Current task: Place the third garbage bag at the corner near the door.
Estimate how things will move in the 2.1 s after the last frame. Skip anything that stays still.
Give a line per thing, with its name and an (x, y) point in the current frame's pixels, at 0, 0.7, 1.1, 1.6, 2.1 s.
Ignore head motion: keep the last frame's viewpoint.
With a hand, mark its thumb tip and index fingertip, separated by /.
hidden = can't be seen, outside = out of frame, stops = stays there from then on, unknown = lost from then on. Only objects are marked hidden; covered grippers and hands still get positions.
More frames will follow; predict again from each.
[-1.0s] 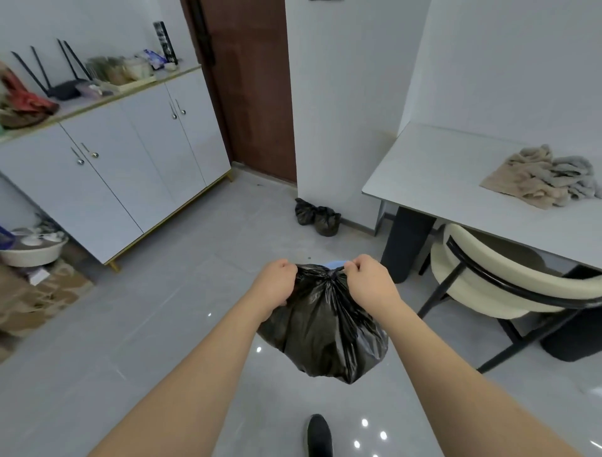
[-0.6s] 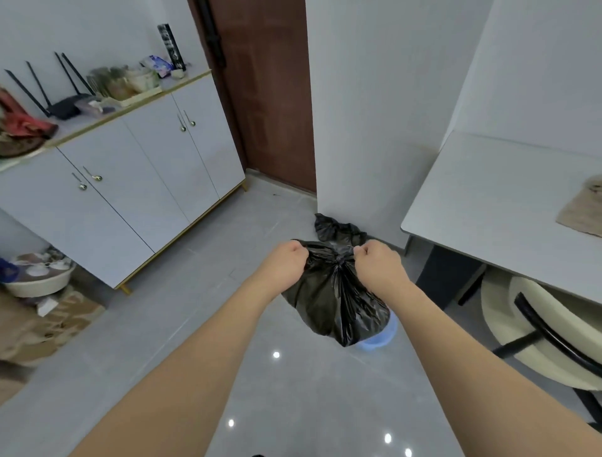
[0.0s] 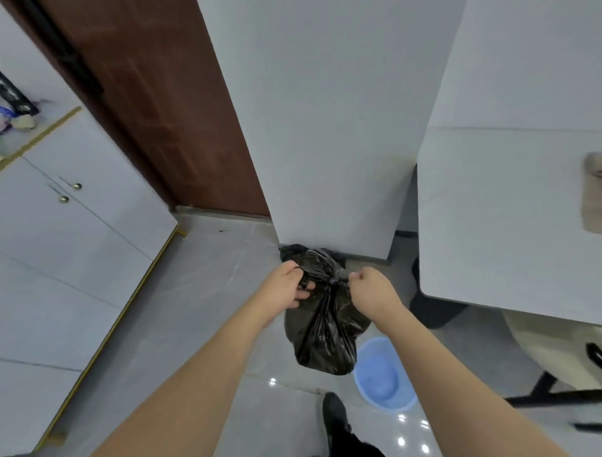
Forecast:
tied black garbage bag: (325, 318) (343, 268) (349, 281) stops
left hand: (300, 271)/(307, 277) (338, 252)/(339, 257) (348, 271)/(352, 274) (353, 281)/(355, 282) (342, 278)/(343, 282)
right hand: (355, 274)/(353, 282) (361, 260)/(357, 264) (362, 281)/(359, 281) (363, 286)/(361, 285) (354, 288)/(362, 286)

